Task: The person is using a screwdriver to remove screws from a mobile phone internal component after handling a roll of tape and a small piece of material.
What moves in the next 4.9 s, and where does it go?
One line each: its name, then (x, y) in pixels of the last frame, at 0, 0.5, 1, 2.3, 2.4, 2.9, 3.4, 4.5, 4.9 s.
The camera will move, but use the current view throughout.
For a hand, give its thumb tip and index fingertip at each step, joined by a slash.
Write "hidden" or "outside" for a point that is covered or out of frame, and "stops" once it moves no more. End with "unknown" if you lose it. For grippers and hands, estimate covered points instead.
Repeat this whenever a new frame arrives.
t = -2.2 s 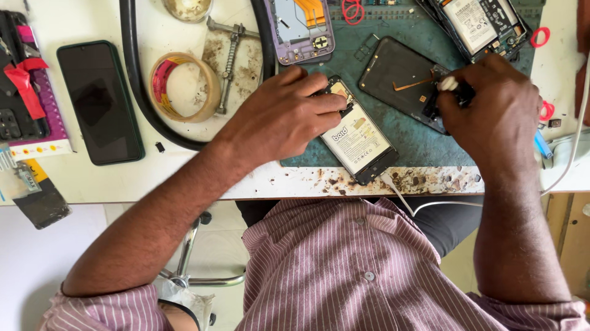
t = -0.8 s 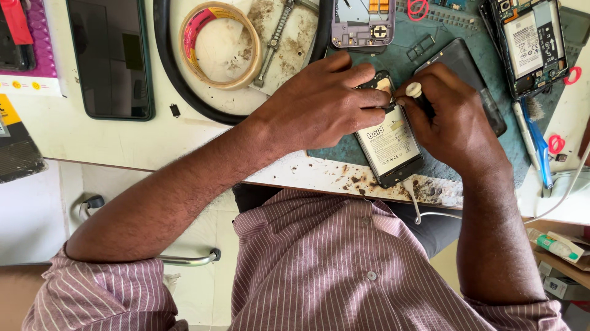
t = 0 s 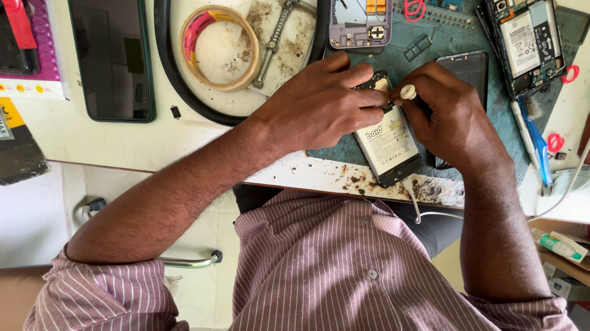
black screwdriver with white cap: (415, 98) (414, 104) (420, 106) (447, 91) (439, 100) (439, 88) (436, 92) (434, 94) (517, 108)
right hand: (403, 103)/(401, 92) (409, 106)/(400, 92) (410, 108)/(406, 85) (436, 88)/(482, 91) (421, 97)/(469, 101) (419, 95)/(487, 78) (420, 90)/(477, 81) (405, 102)/(466, 89) (504, 115)/(532, 81)

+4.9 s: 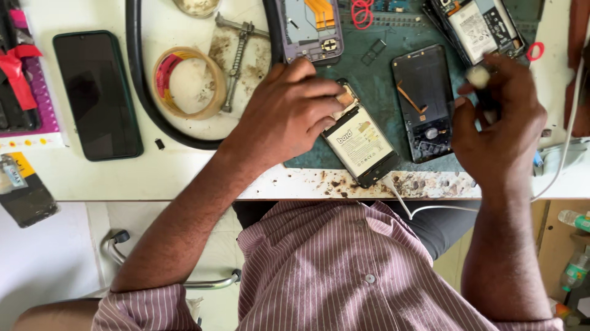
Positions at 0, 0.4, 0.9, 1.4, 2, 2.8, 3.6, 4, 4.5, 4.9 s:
black screwdriver with white cap: (482, 90) (476, 118) (389, 176) (417, 185) (482, 132) (434, 109) (389, 114) (394, 100) (478, 62) (438, 74)
opened phone with white Bold battery: (355, 137) (355, 135) (353, 132) (373, 134) (380, 133) (379, 131) (369, 129) (373, 129) stops
black phone back cover with orange flex cable: (424, 103) (429, 103) (435, 107) (446, 101) (448, 92) (436, 70) (437, 55) stops
white charging cable: (439, 207) (439, 207) (439, 207) (501, 207) (512, 209) stops
left hand: (331, 119)/(340, 111) (330, 128)/(357, 84) (330, 120)/(355, 80) (346, 138)/(359, 101) (351, 140)/(352, 101) (346, 135)/(346, 114) (349, 139)/(351, 122) (347, 139)/(349, 132) stops
right hand: (472, 99)/(489, 62) (466, 119)/(473, 112) (356, 177)/(388, 136) (390, 172)/(414, 136) (458, 130)/(461, 119) (433, 115)/(439, 96) (375, 119)/(380, 115) (390, 106)/(397, 92) (454, 81)/(518, 45) (425, 73)/(475, 67)

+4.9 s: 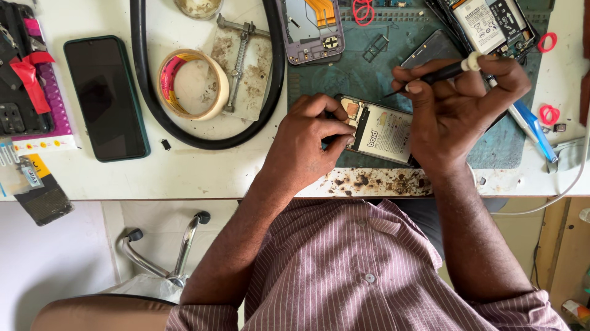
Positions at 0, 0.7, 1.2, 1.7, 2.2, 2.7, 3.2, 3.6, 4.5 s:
black screwdriver with white cap: (438, 74) (434, 78) (433, 79) (397, 95) (385, 109) (401, 128) (418, 100) (473, 116) (459, 140)
left hand: (350, 140)/(351, 135) (351, 140)/(350, 134) (351, 141)/(350, 134) (351, 140)/(350, 133) (350, 142)/(349, 138) (361, 129)/(367, 123) (361, 135)/(368, 128) (361, 142)/(367, 134) (363, 146)/(366, 139)
right hand: (425, 74)/(475, 66) (421, 78)/(466, 72) (420, 78)/(466, 72) (395, 103)/(393, 87) (404, 95)/(388, 92) (378, 122)/(381, 116) (417, 122)/(429, 78) (447, 121)/(589, 100) (420, 135)/(570, 131)

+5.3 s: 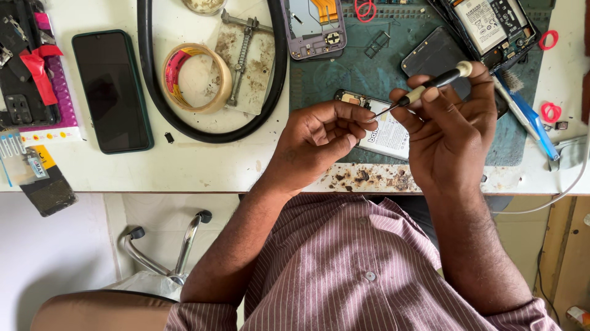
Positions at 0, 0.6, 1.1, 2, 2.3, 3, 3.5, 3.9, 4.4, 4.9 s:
black screwdriver with white cap: (431, 86) (424, 114) (415, 120) (406, 124) (401, 127) (405, 125) stops
left hand: (353, 140)/(367, 119) (358, 130)/(354, 84) (354, 132)/(357, 83) (357, 133)/(355, 87) (357, 133)/(354, 90) (355, 133)/(354, 92) stops
right hand: (433, 90)/(459, 68) (421, 118)/(468, 100) (409, 127)/(454, 112) (400, 134)/(443, 120) (395, 135)/(438, 125) (399, 135)/(443, 121) stops

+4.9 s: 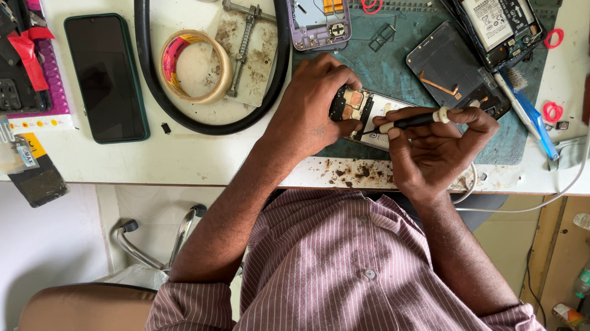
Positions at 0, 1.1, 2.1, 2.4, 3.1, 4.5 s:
black screwdriver with white cap: (409, 121) (412, 125) (408, 125) (407, 127) (376, 129) (375, 139)
right hand: (400, 130)/(447, 119) (403, 131)/(450, 121) (398, 132)/(446, 122) (400, 133)/(447, 124) (368, 135)/(396, 120) (370, 141)/(392, 126)

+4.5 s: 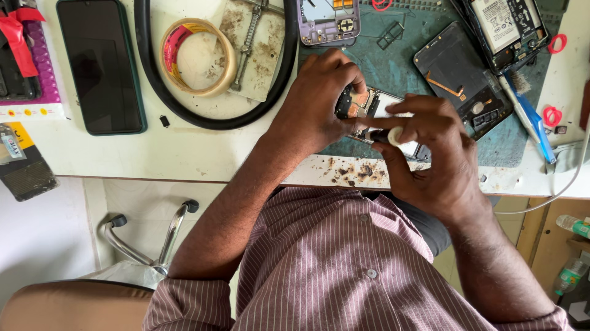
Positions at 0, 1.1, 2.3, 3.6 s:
black screwdriver with white cap: (383, 136) (468, 117) (569, 106) (442, 106)
left hand: (364, 126)/(358, 96) (345, 121)/(357, 104) (347, 147)/(349, 128) (349, 116)/(352, 104)
right hand: (376, 139)/(401, 123) (453, 115)/(513, 110) (556, 100)/(547, 100) (426, 107)/(431, 95)

